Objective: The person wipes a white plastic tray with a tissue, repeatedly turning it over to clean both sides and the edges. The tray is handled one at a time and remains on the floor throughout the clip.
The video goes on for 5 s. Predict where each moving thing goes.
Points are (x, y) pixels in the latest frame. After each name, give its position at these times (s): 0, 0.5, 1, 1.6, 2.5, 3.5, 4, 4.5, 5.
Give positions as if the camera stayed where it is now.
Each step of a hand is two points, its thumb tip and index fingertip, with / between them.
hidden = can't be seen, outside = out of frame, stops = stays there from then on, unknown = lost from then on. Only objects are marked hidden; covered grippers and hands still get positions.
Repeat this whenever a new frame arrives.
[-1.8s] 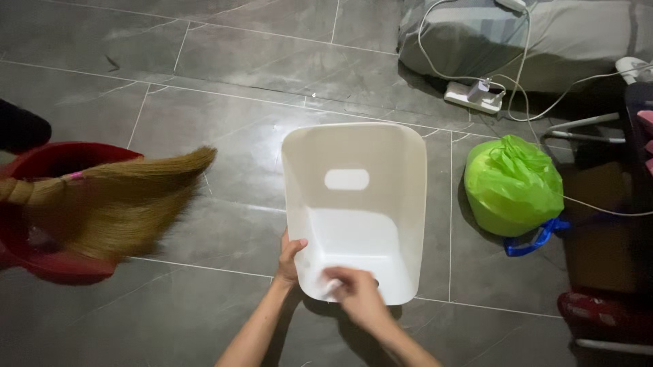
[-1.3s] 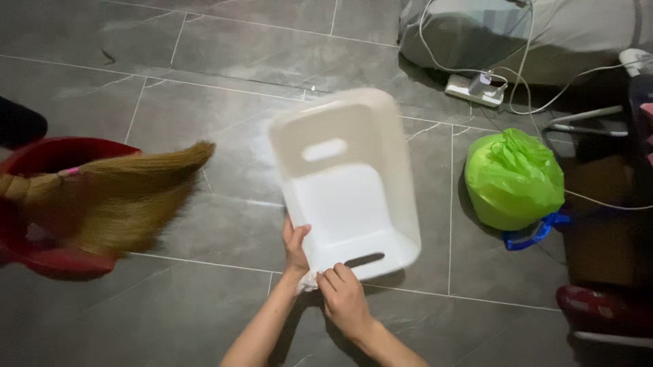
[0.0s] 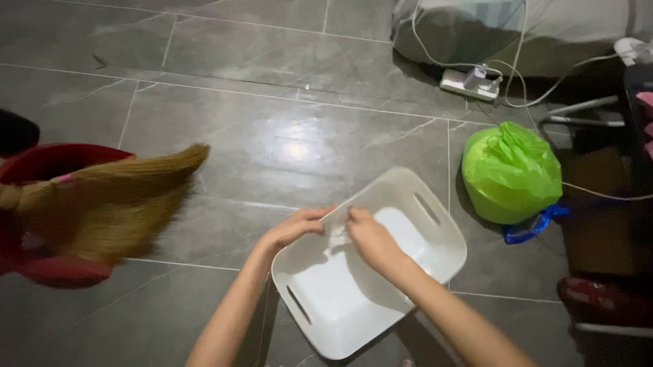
white plastic tray: (367, 265) (368, 253) (354, 267) (369, 268) (357, 253) (355, 248) (351, 238) (360, 237) (390, 228)
small crumpled tissue wad: (338, 236) (317, 244) (296, 249) (336, 267) (306, 217) (313, 232) hidden hidden hidden
left hand: (323, 232)/(339, 206) (294, 246)/(273, 227) (296, 201)/(302, 193) (288, 201)/(282, 188) (302, 198)/(307, 184) (299, 198)/(313, 184) (299, 194)/(313, 180) (307, 195)/(316, 181) (328, 222)/(298, 187)
right hand: (354, 226)/(352, 224) (336, 250)/(316, 233) (300, 269)/(293, 249) (338, 260)/(333, 247) (313, 225)/(305, 217) (319, 246)/(321, 243) (315, 243)/(313, 242) (332, 225)/(329, 222) (340, 235)/(333, 231)

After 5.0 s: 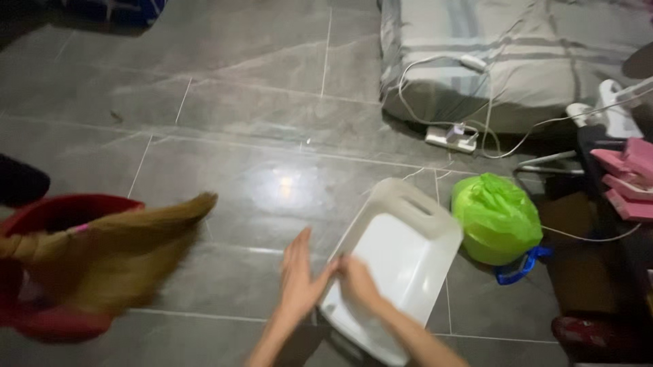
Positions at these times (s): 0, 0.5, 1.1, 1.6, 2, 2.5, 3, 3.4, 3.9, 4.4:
white plastic tray: (390, 267) (388, 241) (383, 306) (391, 309) (395, 311) (395, 304) (391, 311) (381, 347) (402, 361) outside
small crumpled tissue wad: hidden hidden hidden (322, 271) (349, 278) (335, 279) hidden hidden hidden hidden
left hand: (334, 263)/(306, 231) (327, 241)/(320, 231) (311, 254)/(320, 253) (315, 259)/(326, 259) (322, 256)/(328, 246) (337, 246)/(343, 235) (310, 276)/(322, 271) (324, 281)/(334, 275) (353, 282)/(367, 281) (360, 287)/(371, 286)
right hand: (342, 276)/(335, 272) (354, 230)/(351, 227) (318, 275)/(312, 271) (326, 292)/(322, 286) (353, 286)/(351, 287) (343, 290)/(336, 285) (345, 258)/(342, 252) (326, 327)/(319, 325) (347, 313)/(342, 314) (348, 325)/(346, 323)

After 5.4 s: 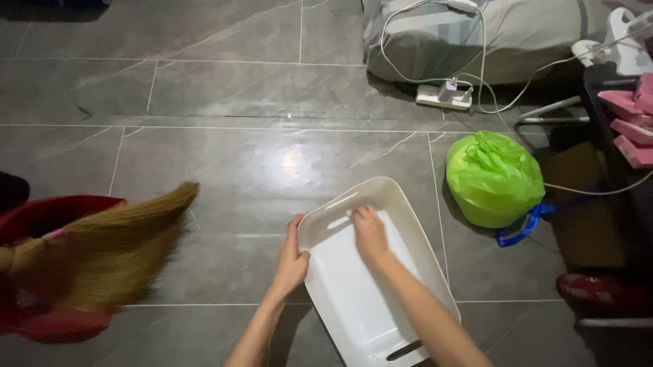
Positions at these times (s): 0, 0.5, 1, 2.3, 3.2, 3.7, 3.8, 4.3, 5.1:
white plastic tray: (375, 275) (365, 286) (360, 294) (361, 294) (397, 298) (404, 297) (405, 298) (402, 297) (404, 293)
small crumpled tissue wad: (353, 214) (354, 219) (286, 235) (388, 233) hidden hidden hidden hidden (359, 271)
left hand: (302, 252)/(303, 214) (308, 250)/(302, 215) (304, 241)/(305, 218) (306, 244)/(295, 218) (309, 268)/(328, 238) (315, 265)/(331, 237) (312, 266)/(331, 235) (311, 266)/(329, 233) (317, 270)/(332, 238)
right hand: (352, 220)/(348, 216) (353, 227)/(349, 220) (299, 233)/(295, 221) (395, 236)/(394, 232) (345, 267)/(336, 250) (359, 255)/(359, 224) (360, 253)/(357, 228) (361, 254)/(360, 241) outside

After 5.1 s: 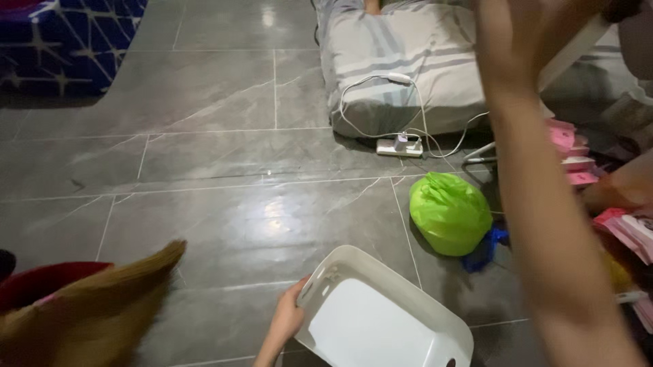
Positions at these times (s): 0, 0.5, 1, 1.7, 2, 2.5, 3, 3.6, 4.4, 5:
white plastic tray: (382, 318) (378, 327) (378, 327) (378, 327) (378, 327) (378, 327) (378, 327) (374, 315) (397, 319) (396, 305)
large white tissue sheet: hidden (354, 229) (361, 329) (347, 327) (365, 328) (365, 319) (351, 320) (365, 333) (345, 285) (326, 295)
left hand: (300, 308)/(311, 276) (309, 305)/(295, 262) (327, 322)/(329, 295) (330, 333)/(331, 321) (339, 316)/(319, 293) (340, 325)/(321, 294) (307, 318)/(296, 299) (298, 300)/(296, 284) (315, 317)/(321, 281) (318, 304)/(318, 273)
right hand: (506, 10)/(495, 16) (382, 258)/(376, 254) (394, 340)/(390, 326) (393, 294)/(371, 278) (391, 287)/(357, 293) (387, 310)/(376, 292) (371, 317)/(349, 301) (385, 320)/(359, 317) (341, 278)/(339, 273) (324, 310)/(312, 295)

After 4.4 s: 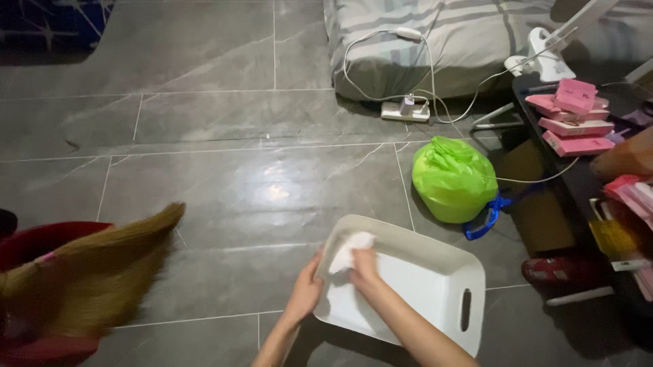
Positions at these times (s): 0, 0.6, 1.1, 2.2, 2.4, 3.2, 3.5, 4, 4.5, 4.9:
white plastic tray: (400, 285) (400, 272) (384, 292) (334, 259) (356, 277) (342, 294) (342, 289) (349, 292) stops
large white tissue sheet: (349, 251) (330, 259) (328, 233) (401, 229) (405, 222) (368, 222) (380, 277) (365, 254) (357, 257) (312, 234)
left hand: (318, 279)/(325, 245) (321, 268)/(322, 238) (306, 256)/(312, 247) (258, 251)/(254, 245) (289, 285)/(264, 260) (284, 237)/(279, 220) (285, 244)/(277, 229) (284, 233)/(289, 241) (359, 305)/(354, 281) (298, 265)/(274, 232)
right hand: (346, 244)/(343, 239) (327, 273)/(316, 258) (325, 245)/(313, 223) (404, 228)/(403, 224) (406, 224)/(402, 217) (378, 220)/(379, 221) (386, 272)/(392, 265) (370, 251)/(350, 240) (363, 250)/(339, 244) (304, 252)/(298, 234)

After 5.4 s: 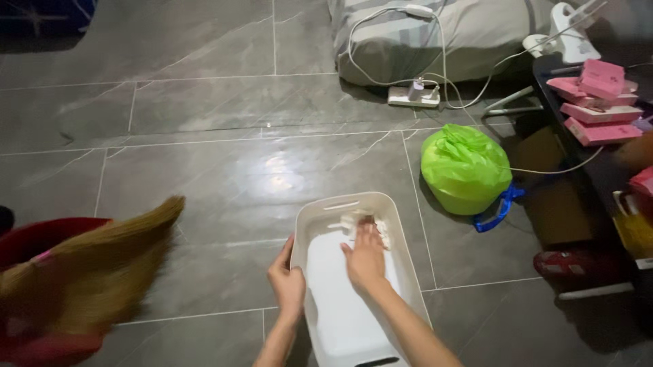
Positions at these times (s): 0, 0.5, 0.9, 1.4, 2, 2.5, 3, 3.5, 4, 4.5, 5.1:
white plastic tray: (359, 282) (351, 279) (357, 275) (364, 273) (363, 271) (368, 270) (367, 273) (362, 273) (351, 268) (341, 270) (356, 272)
large white tissue sheet: (371, 230) (336, 241) (333, 211) (336, 206) (336, 208) (329, 200) (327, 207) (328, 206) (349, 207) (302, 259) (314, 325)
left hand: (293, 267)/(291, 233) (294, 258)/(287, 223) (298, 256)/(298, 223) (305, 258)/(305, 226) (304, 242)/(301, 217) (306, 242)/(307, 216) (310, 238)/(307, 214) (305, 238)/(301, 215) (306, 236)/(295, 211) (279, 228)/(278, 218) (300, 212)/(298, 206)
right hand: (345, 241)/(364, 221) (333, 253)/(326, 252) (322, 211)/(325, 205) (334, 212)/(332, 206) (334, 216)/(332, 213) (325, 205)/(325, 203) (325, 198)/(328, 201) (327, 203)/(328, 204) (357, 224)/(357, 219) (305, 273)/(307, 271) (325, 326)/(322, 324)

